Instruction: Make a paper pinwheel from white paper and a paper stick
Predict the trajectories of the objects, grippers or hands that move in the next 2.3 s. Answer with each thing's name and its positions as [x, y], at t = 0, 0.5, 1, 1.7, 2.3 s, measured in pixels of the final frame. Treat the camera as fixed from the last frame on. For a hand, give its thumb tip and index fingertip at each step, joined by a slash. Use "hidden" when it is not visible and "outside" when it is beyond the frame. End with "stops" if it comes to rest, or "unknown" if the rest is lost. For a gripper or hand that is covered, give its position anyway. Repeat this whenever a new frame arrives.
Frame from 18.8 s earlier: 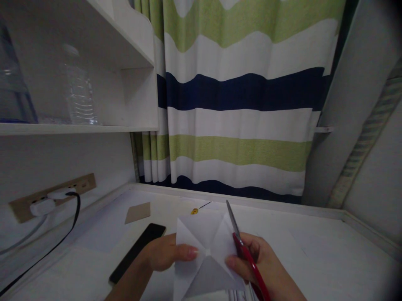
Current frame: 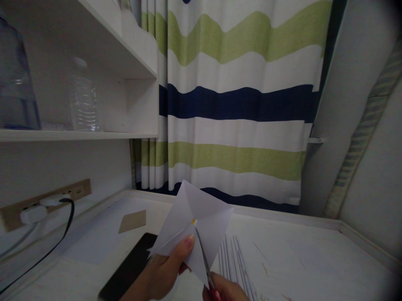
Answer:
creased white paper square: [193, 226] [185, 218] [189, 210] [193, 205] [196, 209]
red-handled scissors: hidden [217, 265] [231, 253] [234, 252] [232, 239]
left hand: [197, 236]/[191, 255] [189, 229]/[184, 251] [184, 226]/[182, 217] [184, 223]/[186, 222] [185, 214]/[186, 211]

